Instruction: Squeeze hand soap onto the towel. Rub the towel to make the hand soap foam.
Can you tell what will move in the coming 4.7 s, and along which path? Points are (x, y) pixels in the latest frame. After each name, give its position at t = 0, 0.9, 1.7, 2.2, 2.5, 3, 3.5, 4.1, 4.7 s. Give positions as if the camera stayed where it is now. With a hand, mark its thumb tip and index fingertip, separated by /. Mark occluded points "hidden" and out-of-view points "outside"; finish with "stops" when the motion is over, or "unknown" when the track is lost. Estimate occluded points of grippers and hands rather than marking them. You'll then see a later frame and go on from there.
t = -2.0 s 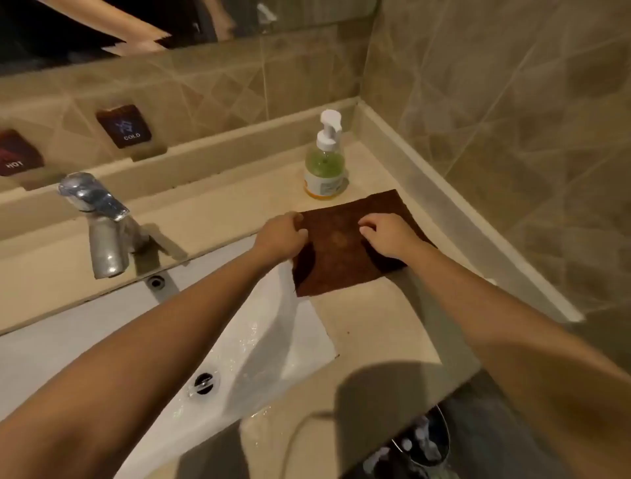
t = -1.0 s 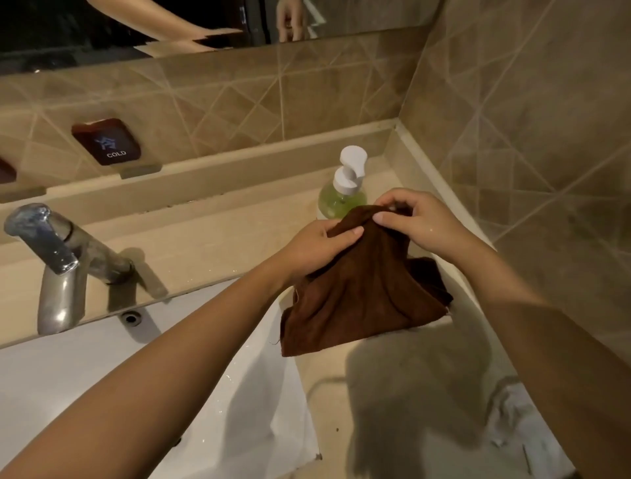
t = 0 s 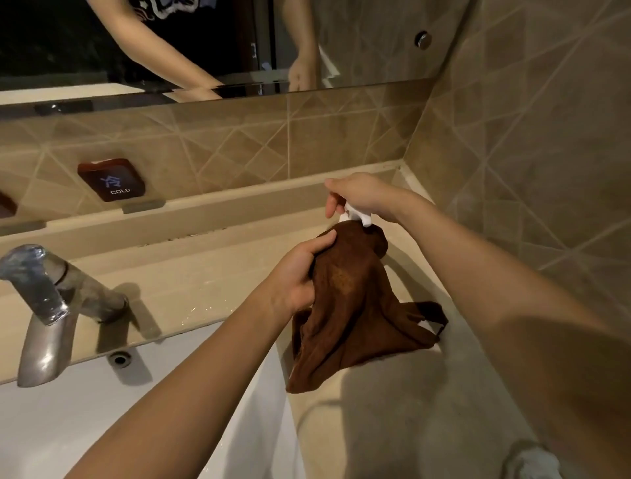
brown towel: (350, 306) (352, 306) (350, 316) (341, 328) (318, 343) outside outside outside outside
left hand: (337, 238)/(358, 243) (341, 240)/(362, 240) (339, 247)/(361, 249) (344, 268)/(364, 266) (300, 264)/(322, 288) (12, 306)/(103, 327) outside outside outside
right hand: (325, 179)/(327, 217) (334, 183)/(331, 215) (336, 182)/(330, 216) (422, 190)/(383, 217) (396, 281)/(386, 305) (174, 311)/(180, 350) outside outside outside

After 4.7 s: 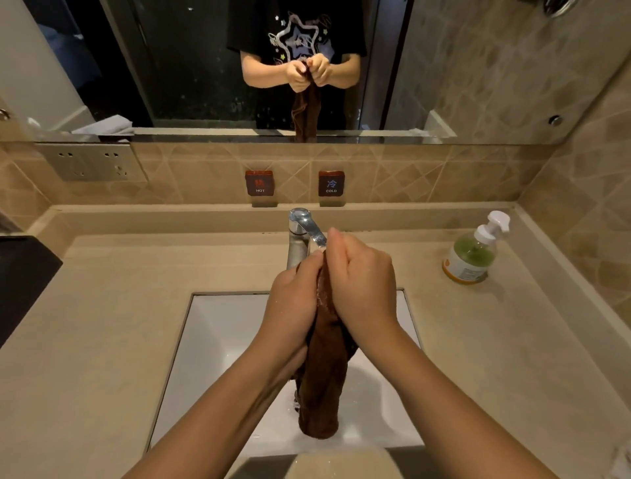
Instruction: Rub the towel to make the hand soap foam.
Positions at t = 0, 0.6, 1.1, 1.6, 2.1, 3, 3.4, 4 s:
brown towel: (323, 356) (330, 357) (334, 353) (327, 307) (336, 390) (332, 363) (338, 363) (338, 302)
left hand: (326, 251)/(343, 262) (329, 255)/(347, 274) (325, 259)/(342, 270) (286, 233)/(316, 242) (309, 234)/(335, 263) (324, 241)/(340, 264) (336, 252)/(348, 269) (321, 225)/(332, 240)
right hand: (333, 227)/(341, 268) (344, 241)/(353, 282) (344, 248)/(353, 286) (392, 272)/(398, 294) (317, 243)/(313, 280) (330, 231)/(323, 280) (342, 220)/(342, 273) (353, 250)/(344, 270)

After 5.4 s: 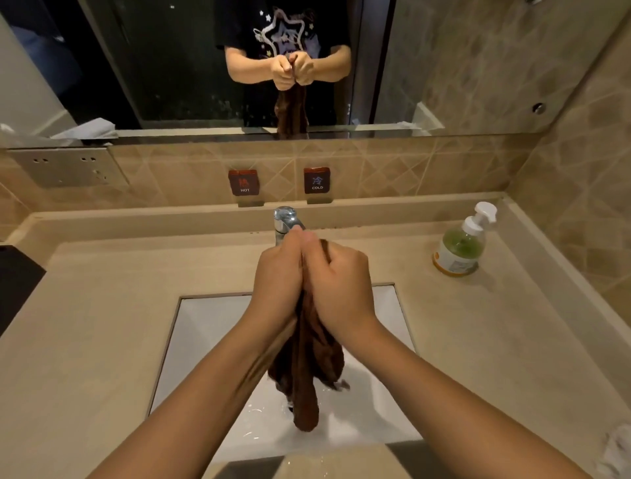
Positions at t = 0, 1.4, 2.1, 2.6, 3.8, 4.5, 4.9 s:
brown towel: (307, 351) (301, 299) (319, 291) (316, 346) (299, 347) (321, 341) (300, 339)
left hand: (312, 233)/(325, 258) (295, 209)/(335, 236) (261, 219)/(298, 232) (295, 233)/(323, 254) (301, 232)/(310, 245) (320, 242)/(321, 240) (301, 237)/(306, 247)
right hand: (307, 226)/(314, 273) (314, 236)/(304, 259) (351, 214)/(366, 254) (317, 214)/(303, 260) (293, 230)/(302, 283) (325, 206)/(317, 257) (299, 219)/(297, 269)

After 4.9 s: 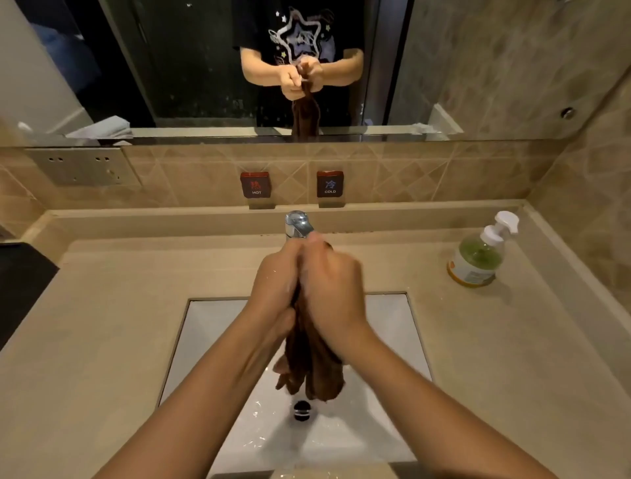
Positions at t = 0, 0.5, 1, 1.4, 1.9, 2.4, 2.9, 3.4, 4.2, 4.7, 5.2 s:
brown towel: (311, 356) (335, 310) (315, 281) (318, 320) (323, 365) (314, 374) (320, 358) (324, 299) (321, 362) (301, 320) (305, 361)
left hand: (314, 247)/(319, 259) (308, 257)/(326, 258) (265, 246)/(288, 247) (295, 290)/(290, 296) (301, 250)/(334, 268) (299, 256)/(322, 278) (312, 266)/(337, 277) (287, 273)/(291, 277) (286, 291)/(306, 301) (294, 289)/(297, 289) (296, 254)/(323, 286)
right hand: (313, 229)/(310, 282) (372, 181)/(353, 219) (360, 248)/(343, 206) (359, 262)/(342, 264) (315, 236)/(316, 276) (312, 266)/(306, 286) (321, 240)/(327, 279) (349, 232)/(340, 263) (307, 273)/(305, 285) (326, 308)/(331, 304) (291, 262)/(306, 301)

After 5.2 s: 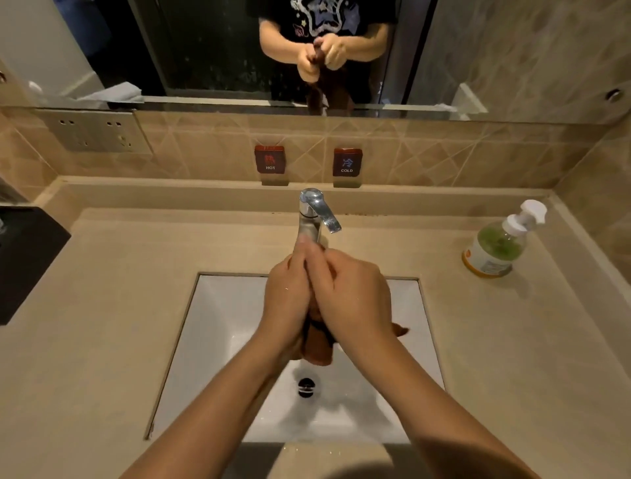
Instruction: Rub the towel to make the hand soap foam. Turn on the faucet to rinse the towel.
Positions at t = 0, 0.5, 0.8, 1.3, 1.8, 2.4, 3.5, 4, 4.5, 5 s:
brown towel: (317, 341) (322, 341) (315, 340) (337, 296) (307, 355) (325, 361) (312, 326) (310, 326) (304, 329) (304, 331)
left hand: (313, 231)/(339, 266) (322, 238)/(337, 256) (320, 226)/(334, 245) (310, 224)/(340, 250) (314, 232)/(325, 262) (323, 237)/(339, 263) (312, 290)/(318, 291) (313, 286)/(318, 285) (304, 288)/(310, 288) (308, 292)/(310, 295)
right hand: (309, 238)/(321, 280) (326, 237)/(324, 272) (331, 231)/(322, 264) (378, 220)/(393, 260) (308, 245)/(305, 286) (330, 242)/(320, 278) (313, 194)/(310, 219) (304, 194)/(313, 211) stops

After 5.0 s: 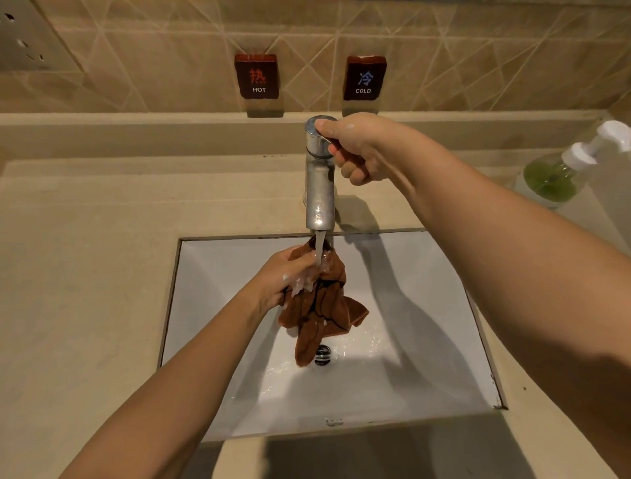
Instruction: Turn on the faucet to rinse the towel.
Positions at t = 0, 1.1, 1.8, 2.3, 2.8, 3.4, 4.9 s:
brown towel: (320, 301) (310, 315) (325, 327) (325, 325) (325, 317) (326, 336) (321, 311)
chrome faucet lever: (333, 136) (357, 170) stops
left hand: (321, 255)/(324, 258) (304, 246)/(315, 275) (317, 273)/(331, 279) (313, 269)/(331, 281) (287, 325)/(281, 321) (318, 266)/(334, 275) (298, 285)/(314, 269)
right hand: (316, 120)/(333, 146) (310, 269)/(307, 283) (330, 250)/(319, 274) (326, 252)/(325, 271) (352, 296)/(363, 291) (320, 251)/(316, 272) (331, 270)/(322, 263)

